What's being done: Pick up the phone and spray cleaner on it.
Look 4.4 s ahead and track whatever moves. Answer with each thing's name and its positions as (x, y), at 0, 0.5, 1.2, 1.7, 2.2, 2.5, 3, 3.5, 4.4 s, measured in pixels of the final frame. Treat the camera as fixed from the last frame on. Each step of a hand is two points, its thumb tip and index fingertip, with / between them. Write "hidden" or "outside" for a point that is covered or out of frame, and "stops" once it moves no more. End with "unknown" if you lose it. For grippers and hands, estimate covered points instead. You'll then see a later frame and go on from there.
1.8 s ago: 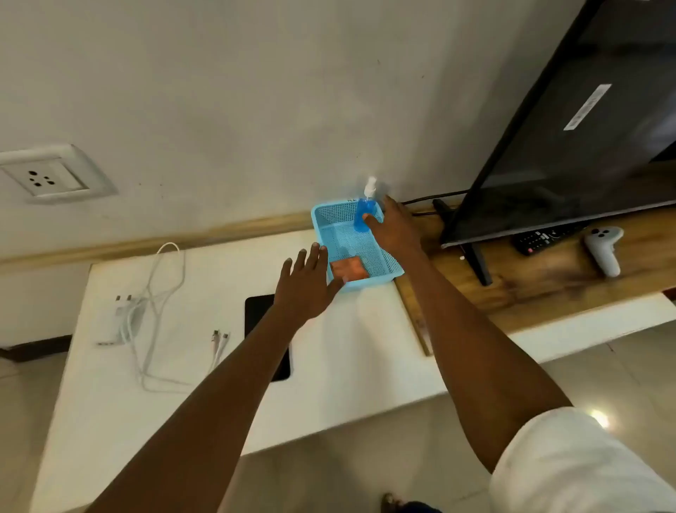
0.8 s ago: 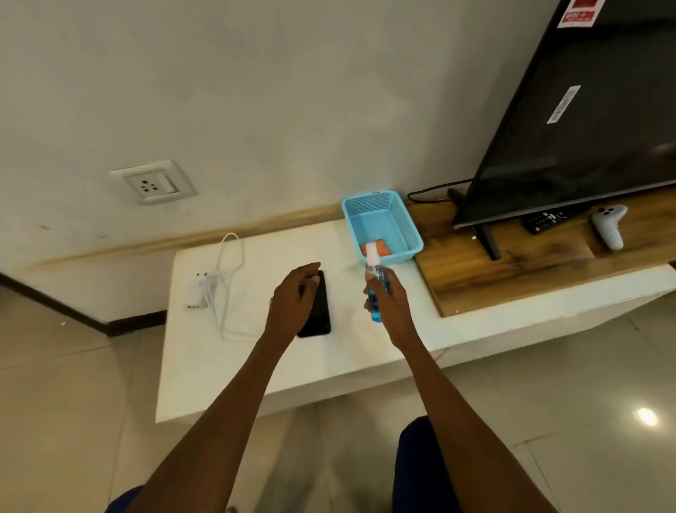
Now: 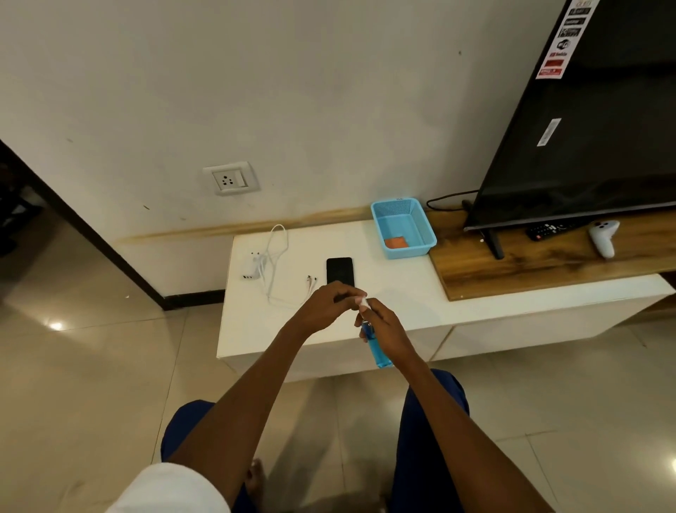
blue spray bottle: (375, 341) (381, 345) (419, 319) (430, 305) (402, 304) (388, 304) (364, 322) (350, 316) (344, 310)
small clear bottle cap: (362, 301) (360, 303) (383, 272) (394, 279) hidden hidden hidden hidden (397, 281)
black smartphone: (340, 277) (340, 277) (340, 277) (340, 277) (341, 278) (340, 279) (334, 301) stops
left hand: (360, 298)/(363, 296) (358, 296)/(359, 296) (384, 270)/(385, 267) (401, 282)/(396, 276) (358, 292)/(329, 280) (357, 300)/(326, 285) (335, 328)/(308, 302) (328, 328)/(306, 310) (328, 327)/(305, 310)
right hand: (360, 302)/(358, 317) (359, 305)/(356, 302) (417, 293)/(414, 289) (428, 286)/(434, 277) (397, 285)/(402, 275) (380, 286)/(387, 272) (350, 305)/(352, 288) (337, 313)/(338, 287) (336, 310)/(338, 293)

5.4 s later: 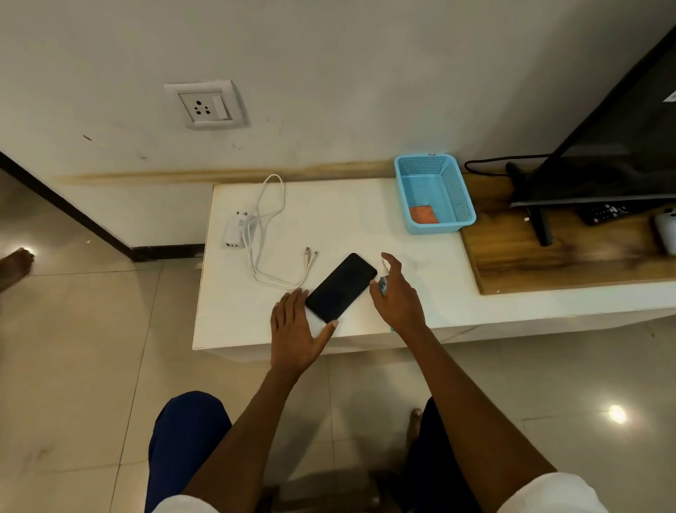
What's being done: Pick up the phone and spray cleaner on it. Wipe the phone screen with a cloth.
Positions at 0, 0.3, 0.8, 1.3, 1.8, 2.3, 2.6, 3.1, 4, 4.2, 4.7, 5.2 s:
blue spray bottle: (383, 287) (424, 302) (468, 308) (475, 309) (458, 304) (443, 289) (446, 287) (453, 285) (452, 241) (453, 241) (447, 242) (447, 242)
small clear bottle cap: (422, 265) (422, 265) (422, 265) (438, 269) (415, 263) (429, 253) (432, 255) (440, 250) (467, 206) (467, 221) stops
left hand: (333, 321)/(304, 293) (357, 301)/(345, 277) (423, 282)/(416, 257) (440, 267)/(437, 260) (419, 257)/(410, 255) (420, 248)/(425, 249) (425, 241)/(426, 244) (433, 236)/(431, 248) (410, 223)/(407, 211) (397, 236)/(396, 225) (361, 243)/(363, 237) (369, 224)/(366, 203)
right hand: (371, 284)/(385, 256) (409, 294)/(431, 264) (452, 303)/(475, 280) (460, 307)/(481, 287) (443, 299)/(462, 275) (424, 287)/(439, 263) (425, 288)/(445, 268) (439, 284)/(451, 266) (447, 230)/(461, 221) (446, 237)/(462, 224) (444, 243)/(469, 238) (426, 200)/(421, 191)

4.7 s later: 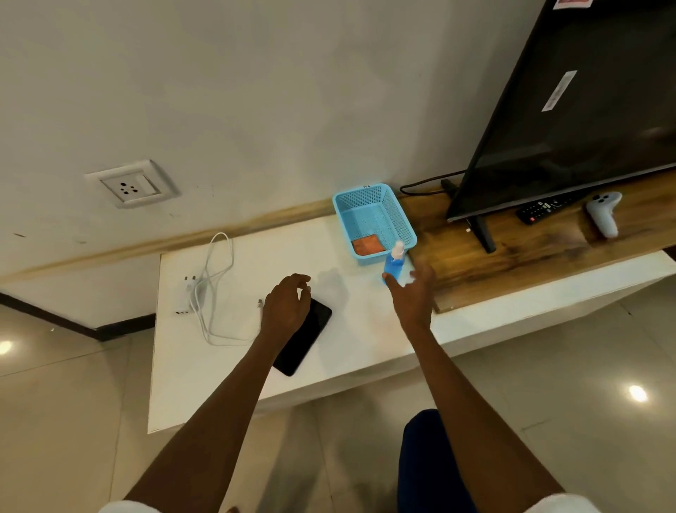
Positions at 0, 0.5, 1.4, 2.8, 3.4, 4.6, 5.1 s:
orange cloth: (368, 245) (368, 245) (368, 244) (287, 394) (298, 369) (305, 329) (304, 324)
left hand: (306, 287)/(308, 280) (309, 268)/(303, 247) (295, 261)/(292, 245) (268, 373)/(277, 381) (283, 369)/(283, 371) (282, 369)/(255, 341) (282, 369)/(256, 342)
right hand: (385, 272)/(409, 262) (362, 233)/(358, 225) (366, 231)/(370, 223) (294, 361)/(304, 341) (306, 350)/(311, 346) (306, 353)/(303, 324) (313, 351)/(301, 323)

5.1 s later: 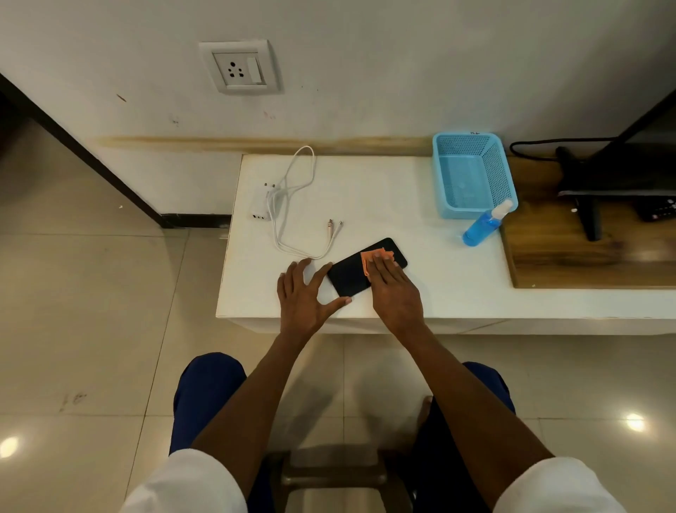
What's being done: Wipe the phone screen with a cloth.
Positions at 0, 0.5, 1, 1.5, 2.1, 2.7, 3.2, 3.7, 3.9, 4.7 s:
orange cloth: (376, 261) (344, 271) (349, 263) (390, 245) (381, 273) (403, 260) (379, 241) (339, 270) (339, 276) (344, 262)
right hand: (379, 289)/(374, 259) (361, 294)/(342, 273) (363, 286)/(343, 266) (399, 266)/(385, 241) (388, 307)/(377, 275) (415, 282)/(401, 256) (385, 260)/(372, 238) (349, 297)/(333, 276) (352, 303)/(335, 285) (358, 282)/(341, 264)

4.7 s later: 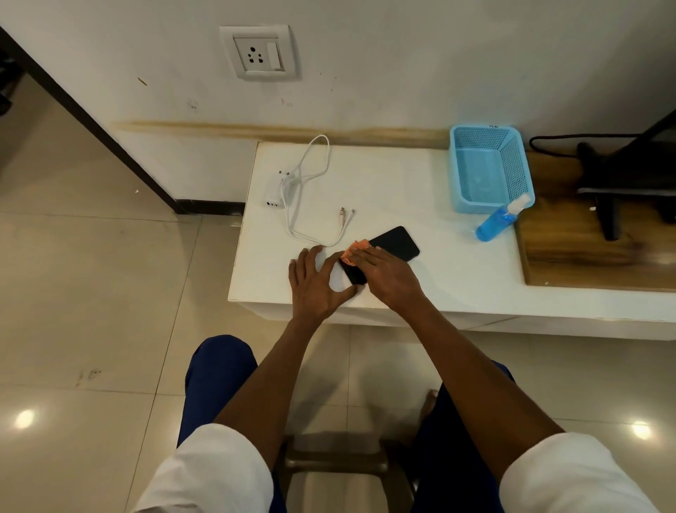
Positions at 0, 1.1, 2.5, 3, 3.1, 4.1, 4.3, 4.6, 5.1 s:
orange cloth: (355, 252) (365, 276) (375, 249) (348, 267) (358, 269) (384, 271) (412, 259) (406, 240) (405, 249)
right hand: (368, 273)/(352, 254) (377, 305)/(364, 281) (382, 272)/(372, 251) (360, 291)/(345, 272) (376, 293)/(358, 272) (401, 296)/(384, 274) (417, 280)/(411, 256) (400, 259)/(401, 236) (412, 248)/(402, 237)

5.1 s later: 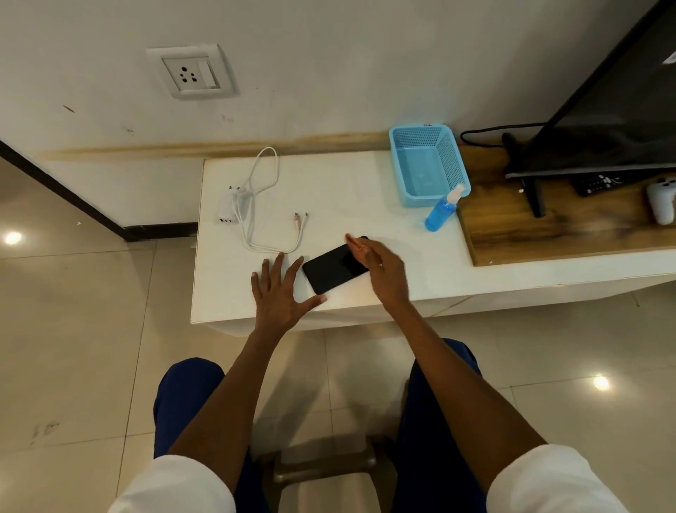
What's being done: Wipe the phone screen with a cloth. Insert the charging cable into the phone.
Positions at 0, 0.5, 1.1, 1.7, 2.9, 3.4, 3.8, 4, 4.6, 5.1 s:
orange cloth: (359, 249) (404, 255) (432, 205) (422, 174) (419, 189) stops
white charging cable: (257, 202) (257, 202) (257, 202) (257, 202) (257, 202) (259, 210) (268, 206) (275, 205) (301, 218) (308, 214)
left hand: (323, 295)/(299, 258) (388, 250)/(385, 240) (417, 195)/(415, 198) (374, 197)/(379, 194) (244, 248)/(249, 243) (237, 261)/(243, 252) (267, 258)/(270, 251) (274, 260)/(281, 254) (307, 274)/(304, 261) (348, 289)/(325, 253)
right hand: (366, 247)/(356, 238) (417, 243)/(411, 236) (449, 196)/(445, 193) (436, 167)/(435, 167) (308, 244)/(301, 236) (316, 260)/(311, 258) (319, 236)/(316, 234) (349, 239)/(345, 237) (364, 281)/(387, 271) (394, 259)/(391, 260)

